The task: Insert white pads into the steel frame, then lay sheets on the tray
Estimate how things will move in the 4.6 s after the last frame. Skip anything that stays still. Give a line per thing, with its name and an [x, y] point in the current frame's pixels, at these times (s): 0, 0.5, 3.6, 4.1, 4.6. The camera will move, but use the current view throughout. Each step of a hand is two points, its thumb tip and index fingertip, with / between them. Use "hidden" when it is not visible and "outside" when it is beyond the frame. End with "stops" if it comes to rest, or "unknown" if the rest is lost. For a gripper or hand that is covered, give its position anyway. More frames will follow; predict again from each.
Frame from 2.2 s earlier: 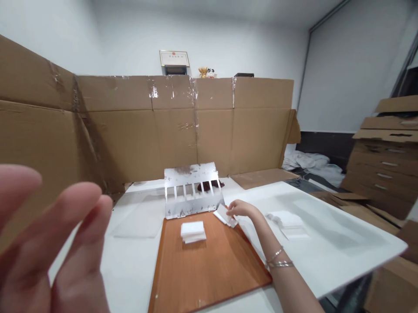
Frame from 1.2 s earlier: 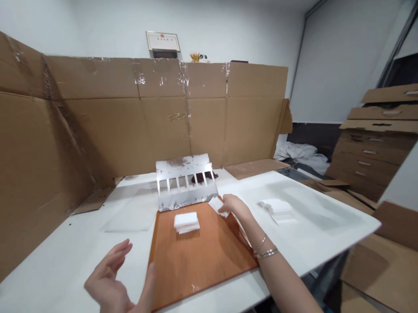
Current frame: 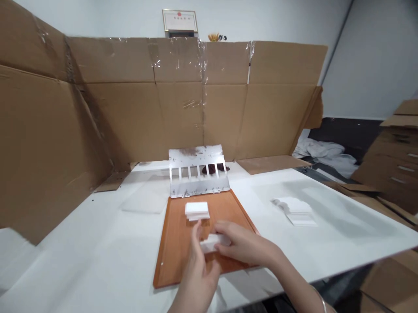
small stack of white pads: [214, 243] [215, 245] [193, 209] [194, 207] [195, 205]
right hand: [219, 248]/[209, 243] [218, 253]/[204, 237] [192, 219]/[192, 208] unknown

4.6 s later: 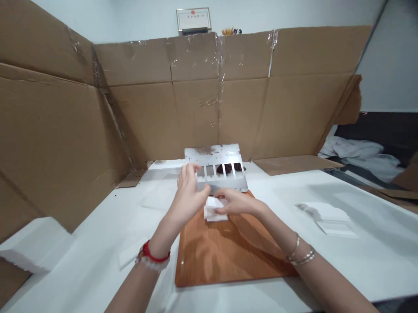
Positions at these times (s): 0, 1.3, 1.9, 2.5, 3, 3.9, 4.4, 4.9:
small stack of white pads: [214, 204] [192, 190] [191, 191] [191, 191] [192, 192] [187, 192] [188, 228] [188, 190]
white rectangular pad: hidden [219, 166] [226, 169] [225, 172] [225, 173] [222, 177] hidden hidden
left hand: [208, 186]/[202, 174] [194, 190]/[189, 185] [193, 192]/[188, 190] [195, 192]/[190, 191] [195, 193]/[189, 192] [191, 190]/[187, 190] [179, 232]/[186, 214] [186, 194]/[188, 183]
right hand: [215, 212]/[213, 205] [218, 173]/[221, 178] [226, 175]/[230, 184] [225, 176]/[230, 185] stops

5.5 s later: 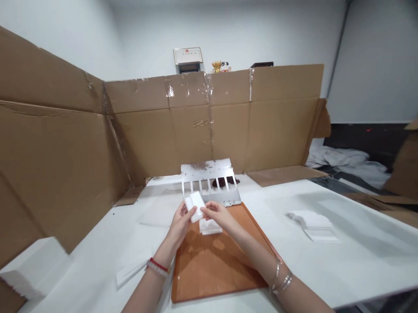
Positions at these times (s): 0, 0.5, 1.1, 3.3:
small stack of white pads: [195, 206] [189, 209] [190, 210] [176, 202]
left hand: [197, 206]/[194, 201] [193, 205]/[189, 201] [194, 205]/[190, 201] [181, 196]/[180, 196]
right hand: [200, 207]/[204, 211] [218, 194]/[222, 202] [218, 196]/[225, 204] [184, 200]/[186, 207]

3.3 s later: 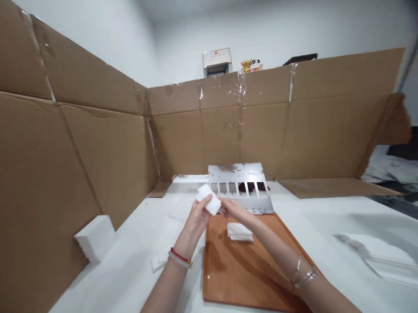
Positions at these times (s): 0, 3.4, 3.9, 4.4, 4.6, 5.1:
small stack of white pads: [208, 199] [214, 212] [219, 218] [227, 227] [221, 203] [227, 210]
white rectangular pad: hidden [245, 196] [218, 215] hidden hidden hidden
left hand: [214, 194]/[211, 194] [220, 211]/[217, 211] unknown
right hand: [214, 199]/[214, 205] [247, 201]/[252, 209] [221, 218]/[227, 217] [212, 208]/[212, 211] [236, 198]/[232, 205] [235, 212]/[238, 217]

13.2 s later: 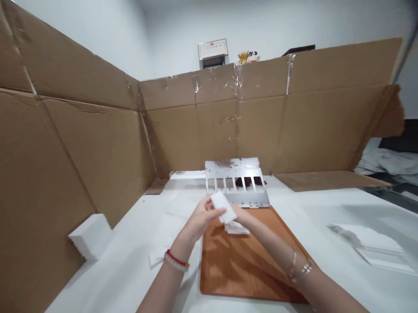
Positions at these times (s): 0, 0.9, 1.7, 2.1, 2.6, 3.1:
small stack of white pads: [223, 208] [216, 199] [215, 198] [213, 198] [211, 201] hidden
left hand: [230, 209]/[224, 198] [219, 198]/[214, 197] [220, 198]/[215, 202] [218, 198]/[213, 203] [215, 199]/[213, 203] unknown
right hand: [214, 197]/[215, 200] [244, 193]/[247, 197] [245, 193]/[246, 197] [245, 195]/[250, 201] unknown

